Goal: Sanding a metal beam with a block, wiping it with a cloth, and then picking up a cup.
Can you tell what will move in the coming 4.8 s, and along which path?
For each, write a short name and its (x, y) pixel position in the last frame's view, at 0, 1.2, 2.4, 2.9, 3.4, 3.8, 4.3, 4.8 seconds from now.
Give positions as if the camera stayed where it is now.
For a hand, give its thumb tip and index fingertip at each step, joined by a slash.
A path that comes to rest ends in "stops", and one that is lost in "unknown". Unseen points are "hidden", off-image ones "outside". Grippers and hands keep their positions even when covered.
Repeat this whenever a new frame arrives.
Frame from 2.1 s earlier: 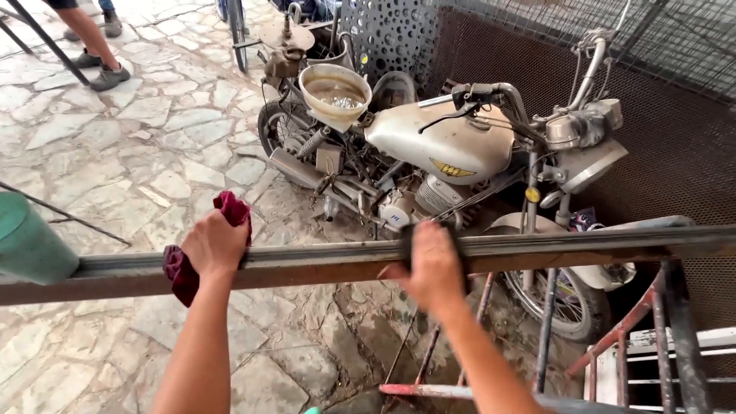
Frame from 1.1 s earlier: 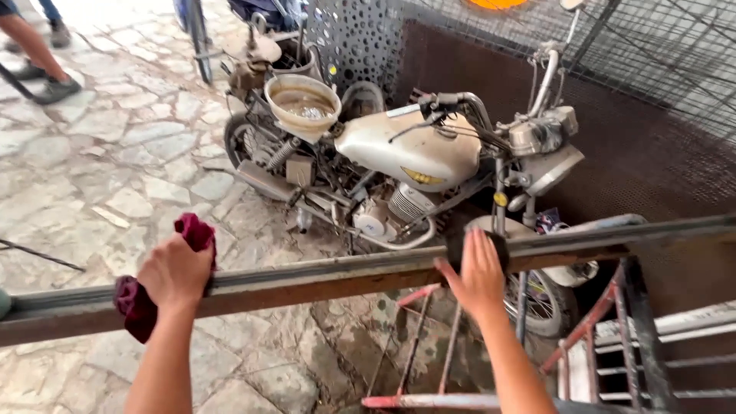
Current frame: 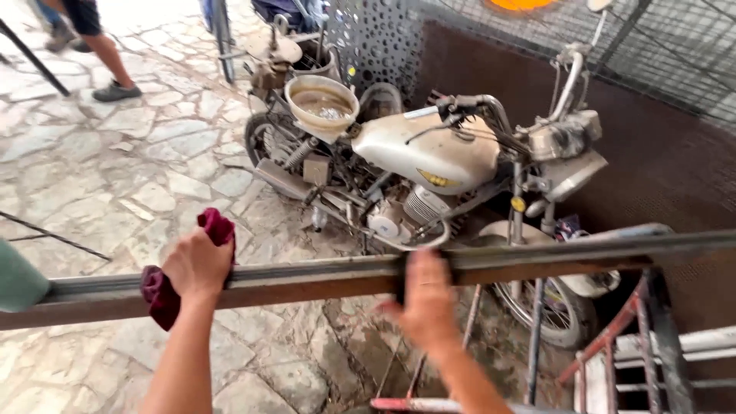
black sanding sheet: (423, 276) (387, 267) (438, 263) (474, 269) (537, 257) (348, 278) (538, 255) (513, 260)
left hand: (231, 229)/(208, 250) (228, 231)/(213, 251) (224, 234)/(214, 251) (222, 235)/(214, 252) (221, 238)/(216, 253) (214, 243)/(213, 253) (224, 232)/(212, 249) (231, 238)/(212, 251)
right hand: (378, 297)/(414, 250) (333, 283)/(368, 237) (408, 261)/(437, 233) (443, 278)/(469, 240) (503, 246)/(541, 235) (303, 294)/(339, 246) (496, 233)/(544, 237) (468, 268)/(499, 241)

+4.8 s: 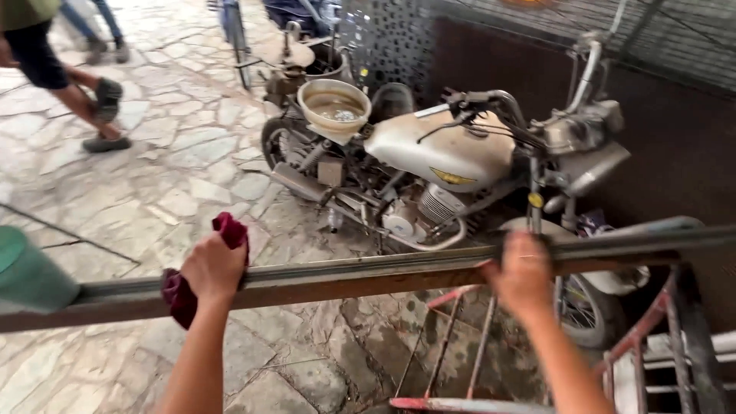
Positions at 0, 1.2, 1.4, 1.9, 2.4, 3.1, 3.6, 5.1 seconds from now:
black sanding sheet: (524, 255) (373, 280) (507, 268) (462, 266) (412, 273) (425, 270) (401, 282) (473, 262)
right hand: (478, 264)/(509, 235) (335, 315)/(364, 255) (459, 276)/(493, 242) (413, 269)/(457, 240) (372, 301)/(407, 250) (392, 297)/(420, 250) (368, 309)/(397, 256) (446, 267)/(445, 244)

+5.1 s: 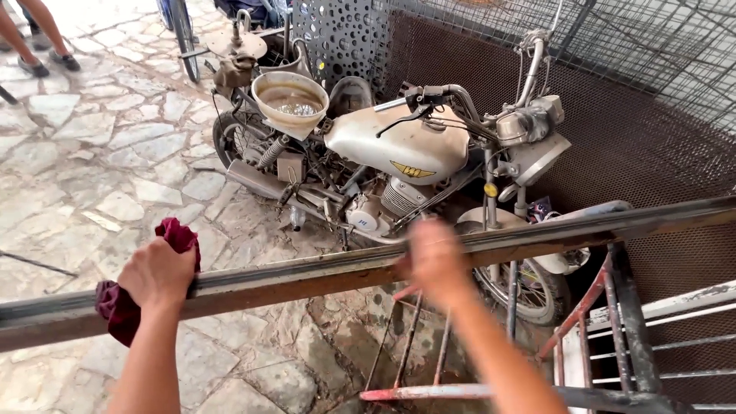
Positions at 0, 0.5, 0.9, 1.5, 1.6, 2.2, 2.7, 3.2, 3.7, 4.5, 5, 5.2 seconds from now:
black sanding sheet: (435, 251) (336, 287) (501, 242) (481, 246) (393, 253) (401, 262) (502, 252) (444, 252) (325, 287) (351, 272) (414, 251) (343, 274)
left hand: (191, 240)/(173, 268) (185, 245)/(174, 268) (190, 242)/(175, 269) (192, 241)/(175, 268) (194, 242)/(175, 261) (197, 242)/(177, 258) (197, 243)/(176, 258) (197, 241)/(171, 258) (191, 239)/(172, 270) (186, 232)/(171, 253) (184, 242)/(179, 257) (184, 240)/(177, 256)
right hand: (409, 257)/(408, 234) (315, 323)/(330, 261) (475, 235)/(492, 224) (454, 251)/(469, 223) (370, 259)/(381, 229) (370, 262)/(393, 239) (462, 249)/(484, 227) (410, 258)/(426, 231) (291, 312)/(311, 267) (319, 293)/(341, 242) (381, 263)/(405, 226) (316, 309)/(338, 249)

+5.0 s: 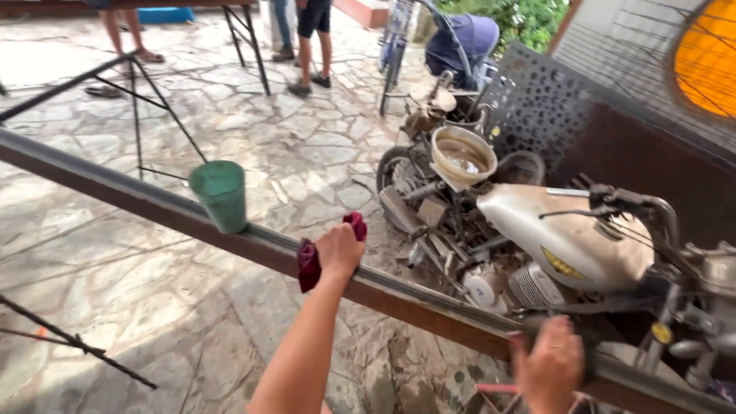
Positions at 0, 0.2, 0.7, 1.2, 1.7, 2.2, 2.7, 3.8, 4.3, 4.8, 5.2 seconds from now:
black sanding sheet: (552, 347) (474, 328) (499, 329) (561, 352) (575, 360) (618, 381) (473, 326) (515, 324) (555, 341) (636, 373) outside
maroon cloth: (331, 250) (330, 246) (329, 250) (328, 251) (327, 251) (328, 251) (328, 249) (362, 236) (353, 239) (345, 242) (349, 245)
left hand: (357, 236)/(349, 245) (357, 235)/(348, 244) (355, 236)/(348, 246) (356, 237)/(347, 249) (352, 240)/(346, 249) (363, 234)/(345, 246) (364, 232)/(344, 249) (367, 230)/(368, 226) unknown
right hand: (511, 339)/(552, 318) (438, 346)/(478, 304) (450, 329)/(491, 300) (514, 334)/(556, 321) (535, 336)/(578, 331) (573, 363)/(630, 354) (428, 330)/(466, 295) (472, 329)/(509, 302) (543, 327)/(560, 312) (590, 341)/(647, 338) (646, 377)/(714, 385)

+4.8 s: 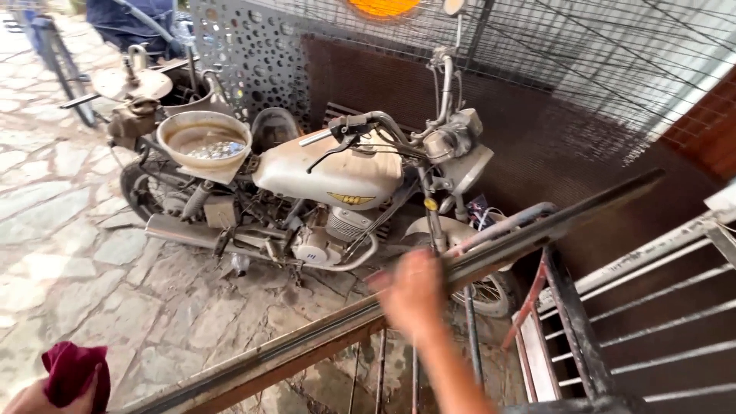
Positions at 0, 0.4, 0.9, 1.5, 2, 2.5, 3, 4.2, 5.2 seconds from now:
black sanding sheet: (419, 278) (464, 275) (392, 306) (434, 316) (401, 311) (275, 368) (222, 392) (216, 390) outside
maroon cloth: (74, 374) (65, 391) outside (490, 304) (535, 243) (426, 287) (337, 329) (310, 379) (346, 407)
left hand: (100, 376)/(86, 412) (94, 365)/(58, 398) (68, 363)/(32, 404) (514, 353)/(494, 300) (410, 335)/(407, 300) (328, 402)/(272, 356) outside/(213, 382) outside/(211, 378) outside
right hand: (378, 284)/(410, 248) (423, 282)/(458, 253) (347, 343)/(378, 287) (503, 301)/(497, 272) (536, 227)/(540, 221) (416, 278)/(423, 270) (320, 328)/(330, 312) (307, 360)/(303, 361) (377, 358)/(337, 340)

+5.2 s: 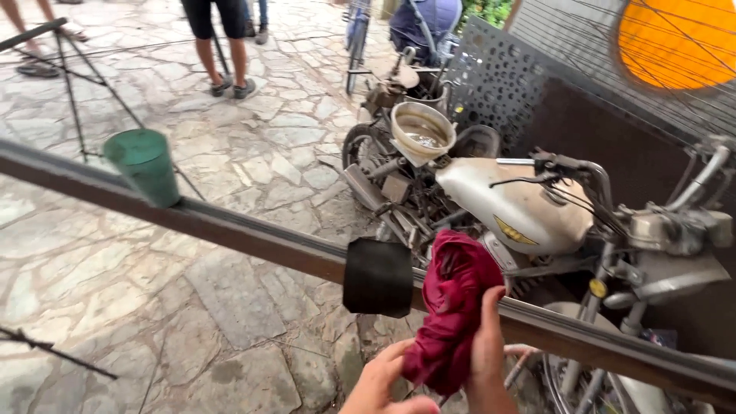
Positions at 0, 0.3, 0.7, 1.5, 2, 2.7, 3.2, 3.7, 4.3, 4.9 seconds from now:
black sanding sheet: (378, 277) (378, 277) (378, 277) (358, 273) (380, 262) (384, 271) (369, 257) (367, 270) (375, 266) (397, 270)
maroon cloth: (453, 308) (372, 288) (309, 315) (231, 211) (256, 214) stops
left hand: (440, 409)/(439, 358) (309, 326)/(321, 300) (260, 313)/(271, 302) (241, 225)/(237, 191) (288, 202)/(279, 209) stops
right hand: (500, 288)/(466, 273) (454, 276)/(418, 256) (307, 333)/(321, 297) (355, 254)/(385, 231) (359, 221)/(393, 229) (363, 234)/(404, 223) (349, 217)/(389, 213) (344, 241)/(376, 233) (354, 227)/(386, 228) (375, 229)/(415, 229)

